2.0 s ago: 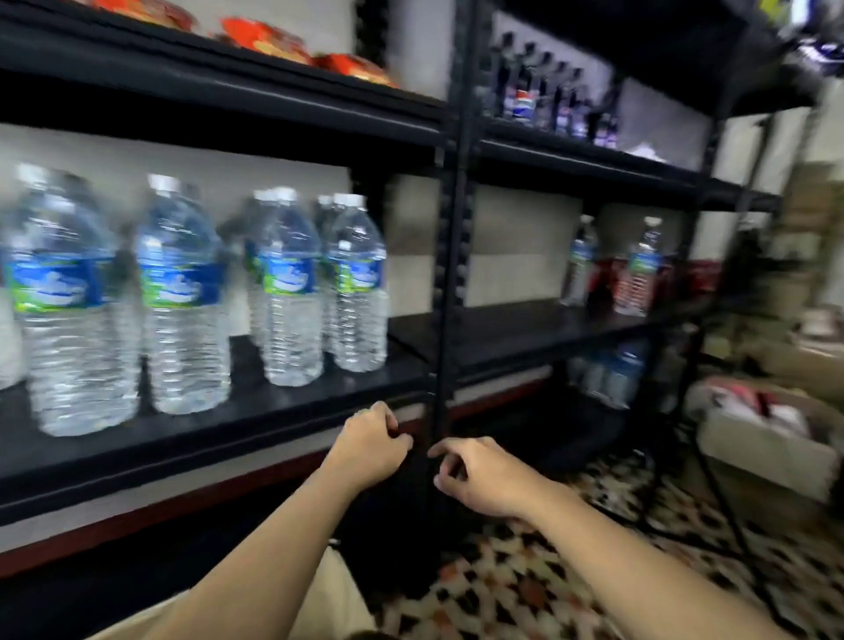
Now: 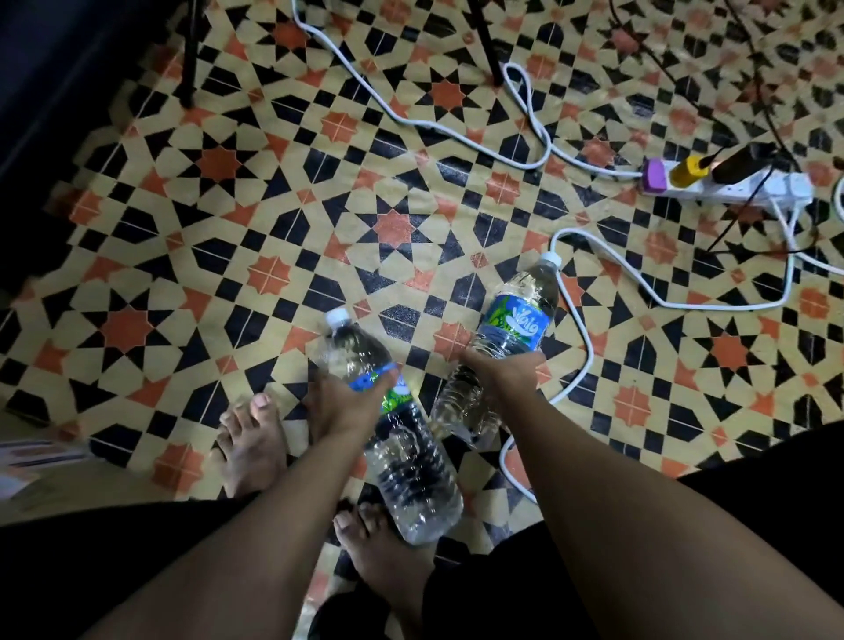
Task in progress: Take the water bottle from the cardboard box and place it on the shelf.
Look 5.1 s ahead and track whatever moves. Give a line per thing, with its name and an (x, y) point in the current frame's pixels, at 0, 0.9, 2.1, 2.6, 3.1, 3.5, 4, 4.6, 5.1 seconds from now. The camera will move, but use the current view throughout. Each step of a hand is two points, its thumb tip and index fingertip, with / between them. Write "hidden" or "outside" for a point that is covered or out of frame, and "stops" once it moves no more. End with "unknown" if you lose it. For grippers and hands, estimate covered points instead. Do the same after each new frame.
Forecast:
clear water bottle with blue label: (389, 425) (378, 355) hidden hidden hidden hidden hidden hidden hidden
clear water bottle with blue label: (501, 351) (473, 362) outside hidden hidden hidden hidden hidden hidden
left hand: (395, 364)/(345, 374) (405, 364)/(339, 303) unknown
right hand: (456, 347)/(521, 356) (427, 374)/(490, 363) unknown

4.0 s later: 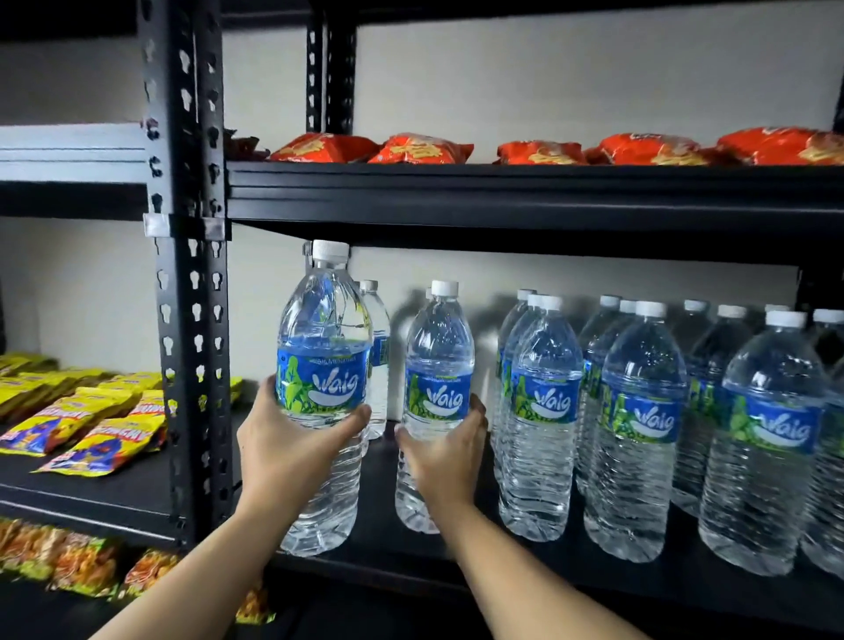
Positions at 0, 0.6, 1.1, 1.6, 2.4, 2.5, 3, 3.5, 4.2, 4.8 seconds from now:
clear water bottle with blue label: (437, 408) (423, 408) (419, 402) stops
left hand: (368, 408)/(313, 380) (375, 409)/(321, 384) (381, 408)/(327, 383) (367, 413)/(313, 388) (350, 399)/(310, 380) (352, 403)/(312, 381) (350, 473)/(300, 451) (350, 493)/(314, 455) (343, 477)/(322, 457) (344, 477)/(310, 450)
right hand: (393, 428)/(460, 397) (379, 469)/(452, 446) (380, 465)/(452, 444) (381, 494)/(426, 459) (393, 513)/(426, 480) (392, 513)/(426, 483) (396, 496)/(431, 470) (397, 495)/(434, 464) (394, 495)/(436, 467) (396, 496)/(430, 474)

